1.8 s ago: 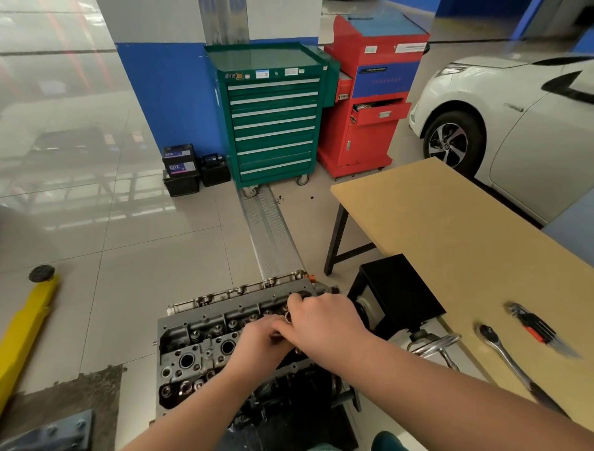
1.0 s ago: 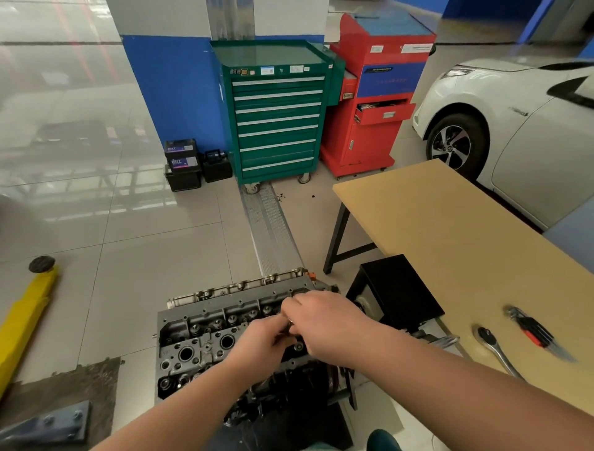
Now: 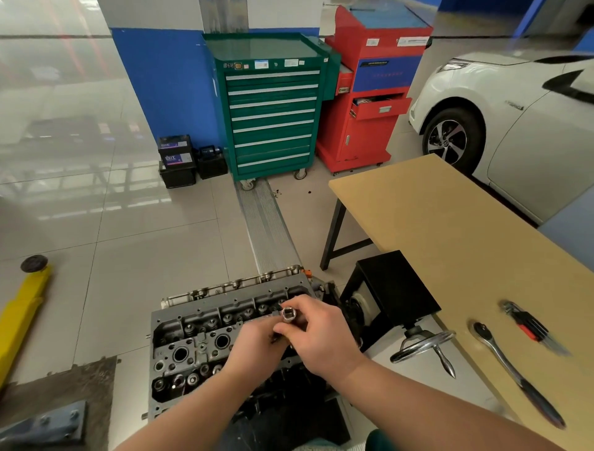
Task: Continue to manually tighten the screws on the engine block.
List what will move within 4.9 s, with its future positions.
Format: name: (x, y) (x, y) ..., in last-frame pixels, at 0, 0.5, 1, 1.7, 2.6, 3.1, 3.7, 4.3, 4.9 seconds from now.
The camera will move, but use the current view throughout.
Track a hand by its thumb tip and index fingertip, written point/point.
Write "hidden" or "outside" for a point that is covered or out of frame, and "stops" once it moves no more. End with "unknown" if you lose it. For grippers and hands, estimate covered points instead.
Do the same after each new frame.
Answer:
silver socket bit tool: (289, 315) (291, 301) (265, 322) (242, 322) (239, 326) (235, 328) (237, 335) (239, 328) (241, 329)
left hand: (285, 334)/(302, 336) (260, 330)/(266, 303) (232, 392)/(224, 332) (235, 377)/(228, 327) (250, 341)/(251, 341) (253, 345)/(249, 335) (240, 346)/(242, 348) (249, 349)/(243, 350) (249, 347)/(253, 338)
right hand: (276, 322)/(280, 305) (279, 310)/(282, 292) (254, 331)/(251, 307) (235, 330)/(228, 309) (233, 328)/(227, 320) (221, 323)/(238, 311) (224, 347)/(222, 321) (215, 339)/(243, 319) (232, 340)/(238, 323)

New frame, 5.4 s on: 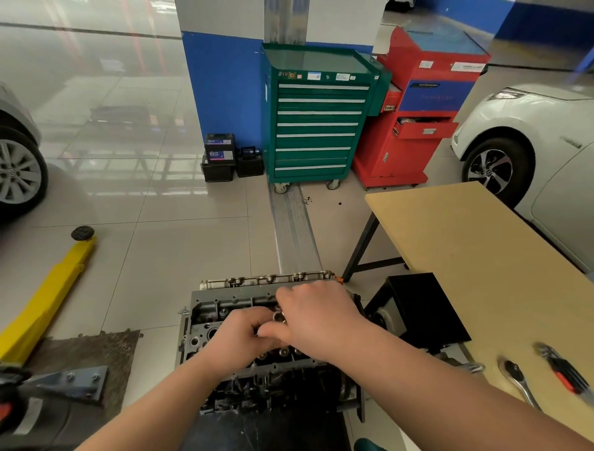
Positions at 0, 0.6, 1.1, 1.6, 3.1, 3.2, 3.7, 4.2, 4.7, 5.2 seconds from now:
left hand: (287, 339)/(274, 338) (289, 338)/(285, 335) (283, 334)/(288, 335) (286, 338)/(289, 334) (282, 335)/(287, 337) (282, 338)/(285, 338) (281, 337)/(283, 333) (278, 332)/(283, 333) stops
right hand: (258, 327)/(284, 304) (271, 318)/(288, 306) (264, 327)/(274, 305) (271, 318)/(275, 306) (285, 328)/(276, 312) (266, 322)/(288, 309) (261, 326)/(277, 311) (275, 328)/(269, 313) (276, 322)/(273, 313) (259, 322)/(283, 307)

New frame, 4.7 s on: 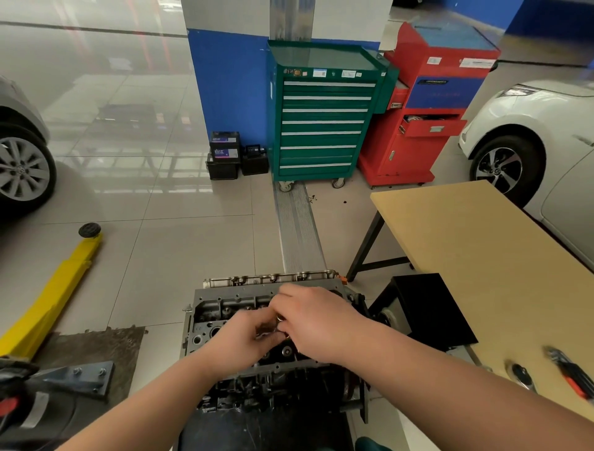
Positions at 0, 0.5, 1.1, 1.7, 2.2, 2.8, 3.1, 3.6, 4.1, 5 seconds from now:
silver socket bit tool: (279, 319) (280, 320) (277, 323) (278, 319) (281, 321) (277, 318) (275, 327) (277, 314) (257, 301) (232, 310)
left hand: (286, 336)/(287, 329) (287, 340)/(284, 329) (280, 338)/(279, 338) (285, 341)/(288, 332) (284, 339)/(287, 336) (276, 336)/(276, 337) (284, 336)/(285, 342) (275, 332)/(275, 340) (253, 328)/(248, 329) (240, 340)/(240, 337)
right hand: (279, 322)/(275, 313) (261, 322)/(286, 307) (273, 334)/(268, 311) (270, 322)/(279, 308) (273, 326)/(286, 315) (261, 323)/(284, 305) (282, 323)/(278, 309) (264, 316)/(274, 306) (241, 303)/(242, 288) (208, 319)/(234, 303)

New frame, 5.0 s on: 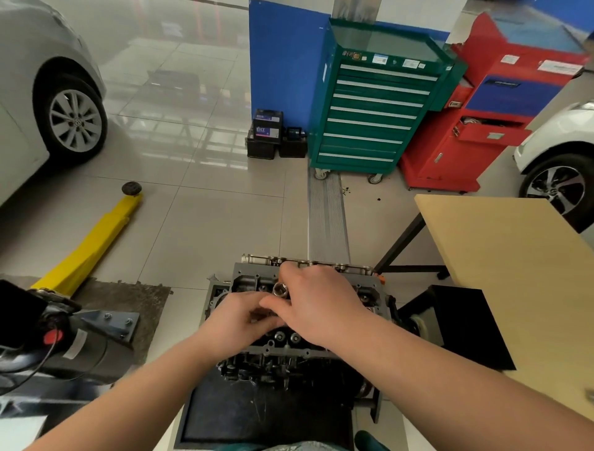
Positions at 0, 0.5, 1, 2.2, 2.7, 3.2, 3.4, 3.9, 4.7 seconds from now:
silver socket bit tool: (280, 290) (278, 296) (274, 301) (276, 297) (279, 304) (271, 302) (271, 305) (275, 301) (275, 308)
left hand: (283, 321)/(282, 318) (280, 318)/(271, 317) (277, 319)/(282, 314) (278, 317)/(280, 306) (284, 324)/(285, 310) (274, 320)/(269, 322) (275, 320)/(272, 319) (283, 322)/(284, 309) (288, 325)/(286, 318)
right hand: (260, 295)/(285, 284) (258, 307)/(283, 291) (276, 311)/(269, 297) (281, 306)/(276, 291) (261, 308)/(287, 293) (254, 308)/(273, 292) (271, 314)/(274, 297) (265, 299)/(284, 290) (277, 304)/(284, 294)

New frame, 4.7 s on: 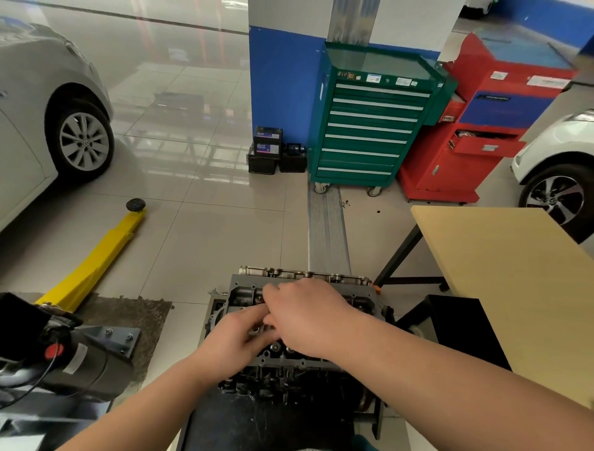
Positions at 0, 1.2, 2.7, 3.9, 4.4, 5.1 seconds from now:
left hand: (280, 333)/(280, 326) (273, 327)/(268, 332) (275, 336)/(273, 331) (272, 332)/(273, 329) (273, 330)/(268, 336) (270, 334)/(270, 336)
right hand: (269, 312)/(276, 302) (265, 320)/(266, 306) (254, 316)/(279, 305) (265, 318)/(266, 303) (260, 322)/(266, 306) (252, 310)/(271, 301)

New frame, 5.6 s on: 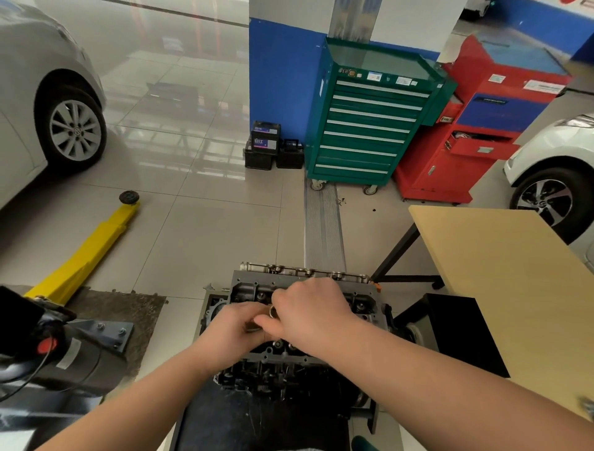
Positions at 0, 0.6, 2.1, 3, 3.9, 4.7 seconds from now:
left hand: (278, 331)/(274, 332) (268, 323)/(267, 327) (275, 329)/(275, 330) (277, 327)/(284, 326) (274, 335)/(285, 330) (272, 332)/(281, 336)
right hand: (254, 311)/(284, 304) (256, 319)/(270, 293) (267, 317)/(260, 296) (267, 318)/(269, 302) (268, 310)/(282, 309) (262, 320)/(263, 295)

